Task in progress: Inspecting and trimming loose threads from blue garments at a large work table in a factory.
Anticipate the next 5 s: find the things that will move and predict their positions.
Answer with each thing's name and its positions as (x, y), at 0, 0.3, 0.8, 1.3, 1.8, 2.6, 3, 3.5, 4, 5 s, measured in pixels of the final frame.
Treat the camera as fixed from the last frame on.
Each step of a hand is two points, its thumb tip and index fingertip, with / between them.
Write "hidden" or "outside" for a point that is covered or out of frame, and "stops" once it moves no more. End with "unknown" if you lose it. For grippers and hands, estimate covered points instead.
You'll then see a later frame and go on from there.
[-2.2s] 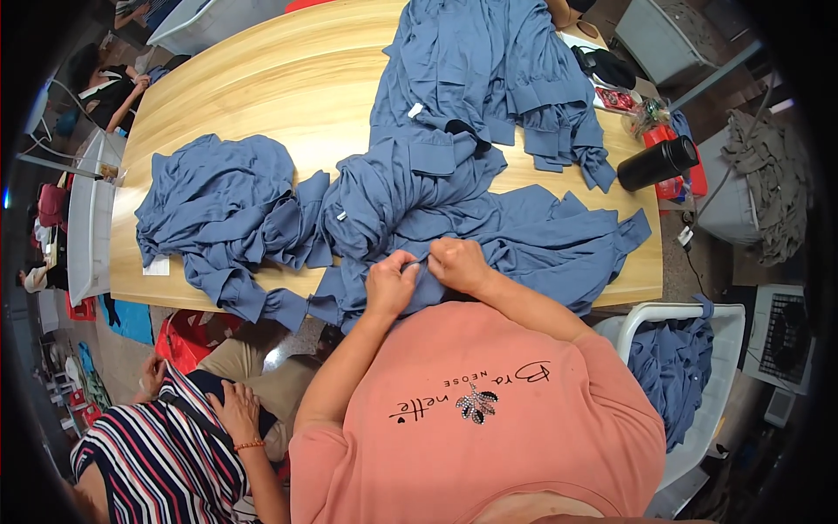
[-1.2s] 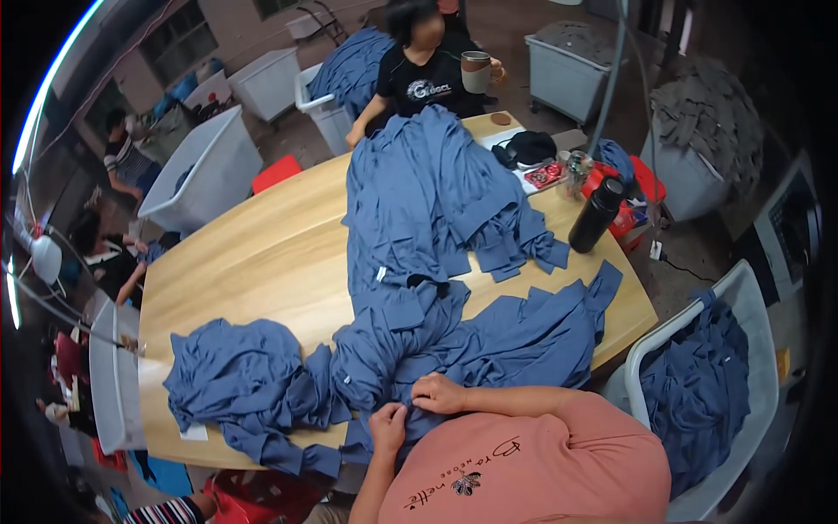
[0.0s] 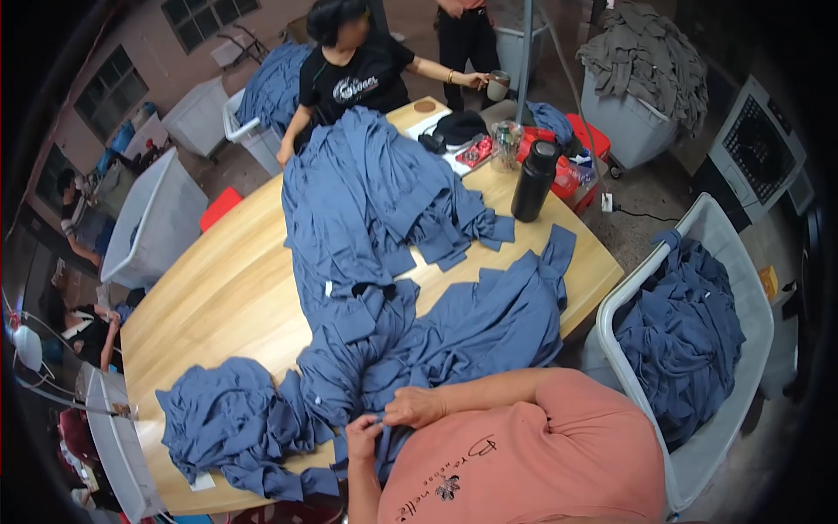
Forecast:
blue long-sleeved garment: (474, 334) (467, 340) (455, 347) (458, 343) (463, 344) (479, 354) (570, 293) hidden hidden hidden
blue long-sleeved garment: hidden hidden hidden hidden hidden (395, 388) (395, 388) (395, 388) (438, 371) (493, 337)
left hand: (382, 425)/(382, 419) (389, 420)/(391, 419) (388, 414)/(393, 417) (394, 422)/(394, 418) (389, 423)/(388, 422) (442, 434)/(432, 402) (605, 323)/(611, 299) (448, 376)/(446, 366) (379, 432)/(373, 419) (413, 398)/(408, 397)
right hand: (400, 424)/(393, 423) (405, 426)/(399, 425) (404, 423)/(397, 422) (401, 418)/(395, 417) (397, 415)/(400, 412) (452, 430)/(443, 407) (520, 398)/(520, 393) (510, 395)/(496, 368) (456, 398)/(439, 392) (428, 402)/(427, 399)

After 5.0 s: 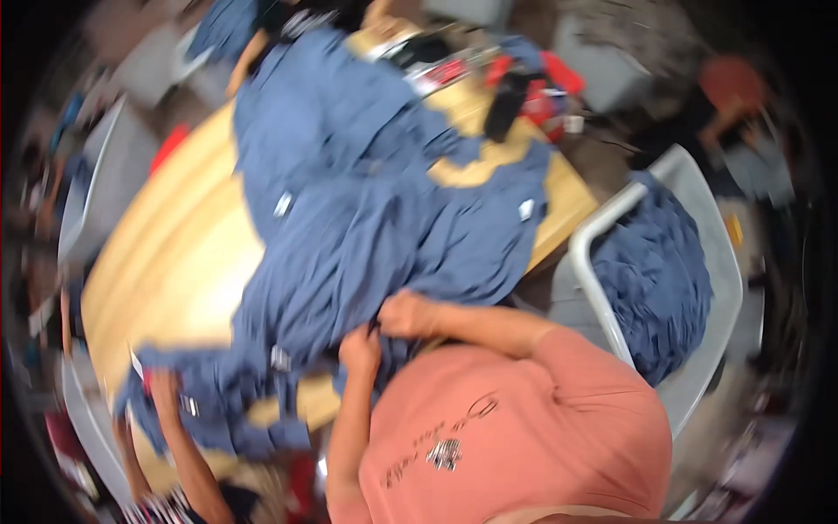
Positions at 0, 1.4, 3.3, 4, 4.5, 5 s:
blue long-sleeved garment: (465, 255) (445, 266) (427, 269) stops
left hand: (377, 328)/(371, 327) (365, 350)/(369, 344) (354, 332)/(355, 327) (351, 334)/(348, 333) (363, 350)/(362, 347) (365, 338)/(366, 340)
right hand: (394, 332)/(392, 328) (377, 351)/(371, 351) (370, 329)/(376, 322) (377, 330)/(364, 332) (372, 336)/(370, 335) (377, 347)/(372, 345)

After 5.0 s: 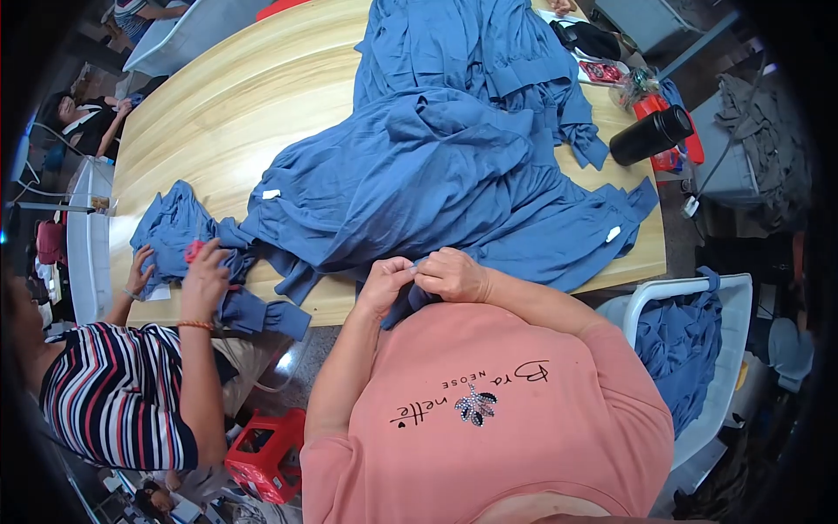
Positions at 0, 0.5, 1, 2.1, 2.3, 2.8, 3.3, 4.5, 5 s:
blue long-sleeved garment: (534, 242) (533, 242) (533, 241) (530, 237) (531, 237) (530, 242) (532, 245) (555, 249) (552, 249)
left hand: (417, 271)/(418, 273) (418, 279)/(418, 272) (411, 271)/(414, 267) (407, 284)/(397, 282) (422, 288)/(413, 290) (389, 273)/(381, 271) (395, 266)/(392, 269) (413, 260)/(417, 252) (419, 259)/(421, 259)
right hand: (428, 286)/(425, 282) (435, 276)/(425, 275) (427, 270)/(429, 268) (420, 278)/(418, 268) (426, 275)/(418, 265) (421, 292)/(410, 289) (398, 289)/(401, 281) (417, 284)/(426, 280) (408, 276)/(412, 269)

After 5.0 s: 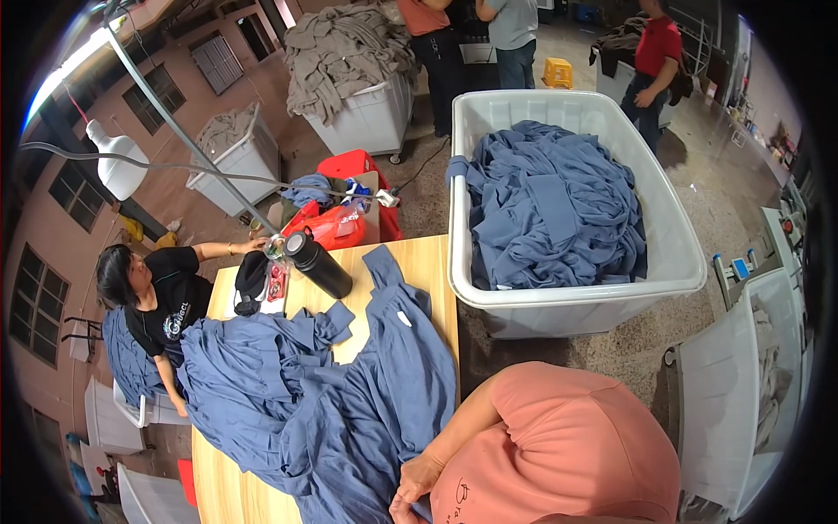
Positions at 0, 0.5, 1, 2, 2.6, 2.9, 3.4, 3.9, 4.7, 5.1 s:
blue long-sleeved garment: (412, 383) (411, 385) (412, 387) (436, 374) (549, 206) (545, 222) hidden hidden hidden hidden
bundle of blue garments: (337, 448) (337, 448) (337, 448) (337, 448) (337, 448) (337, 448) (346, 470) (363, 470) (372, 463) (406, 411)
left hand: (410, 487)/(411, 486) (412, 489)/(412, 489) (412, 494)/(411, 495) (458, 446)/(459, 437) (527, 318)/(519, 285) (505, 351)/(494, 338) (369, 493)/(364, 493) (423, 482)/(420, 478) (339, 489)/(305, 496) (401, 435)/(398, 439)
right hand: (415, 504)/(410, 501) (416, 489)/(408, 487) (424, 488)/(420, 484) (441, 421)/(432, 419) (532, 229)/(533, 217) (515, 294)/(507, 287) (462, 377)/(453, 375) (399, 439)/(397, 418) (394, 432)/(389, 432) (380, 390)/(380, 393)

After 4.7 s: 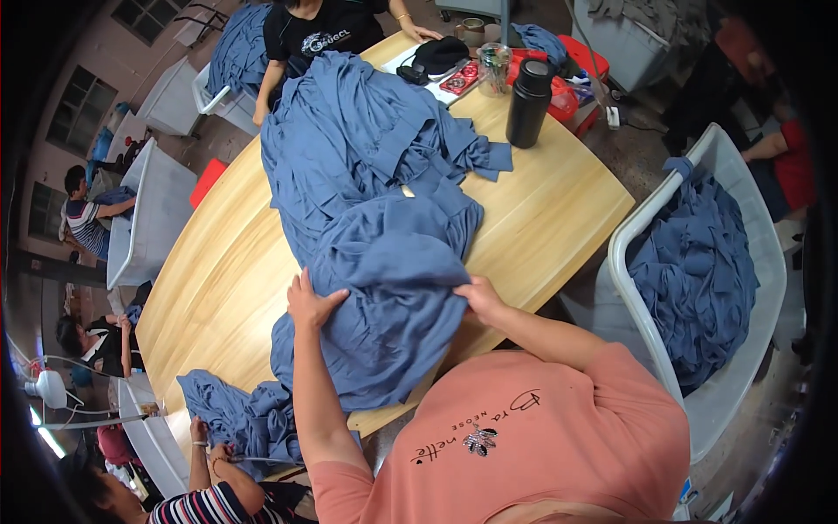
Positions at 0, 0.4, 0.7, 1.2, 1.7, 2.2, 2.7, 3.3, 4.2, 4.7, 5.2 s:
bundle of blue garments: (386, 291) (437, 276) (415, 306) (381, 314) (433, 294) (423, 302) (433, 297) (479, 270) (502, 260) (501, 256) (460, 264)
left hand: (351, 295)/(312, 274) (449, 299)/(437, 297) (515, 326)/(504, 301) (398, 331)/(366, 313) (453, 363)/(448, 347) (403, 368)/(399, 365) (417, 355)/(415, 352) (416, 356)/(413, 345) (409, 353)/(410, 348) stops
right hand: (452, 293)/(445, 288) (481, 250)/(471, 250) (420, 331)/(393, 297) (478, 276)/(476, 251) (545, 249)/(543, 241) (455, 331)/(454, 334) (458, 332)/(451, 330) (431, 363)/(432, 355) (422, 367)/(431, 357) (415, 369)/(424, 358) (420, 359)/(418, 357)

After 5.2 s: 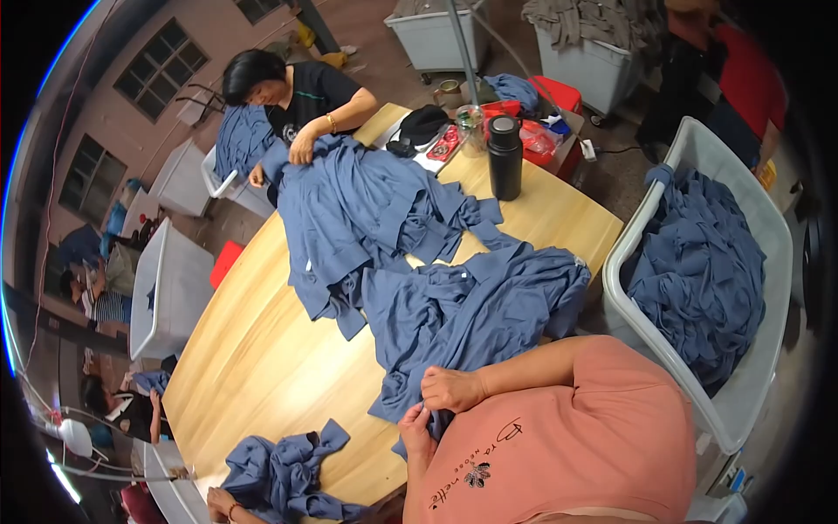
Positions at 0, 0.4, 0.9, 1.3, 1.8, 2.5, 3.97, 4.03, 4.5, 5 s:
bundle of blue garments: (461, 318) (463, 322) (463, 321) (453, 329) (451, 328) (450, 332) (451, 323) (449, 324) (452, 330) (444, 333)
left hand: (427, 408)/(426, 402) (427, 407)/(425, 402) (421, 403)/(420, 399) (422, 388)/(420, 384) (426, 397)/(422, 396) (429, 393)/(431, 396) (429, 404)/(427, 400) (424, 402)/(422, 399) (429, 403)/(426, 402) (423, 397)/(422, 399)
right hand: (438, 409)/(436, 407) (436, 403)/(432, 406) (436, 397)/(436, 394) (444, 370)/(447, 365) (436, 397)/(436, 395) (443, 395)/(434, 396) (437, 399)/(433, 396) (433, 399)/(432, 394) (437, 399)/(437, 393) (427, 387)/(435, 384)

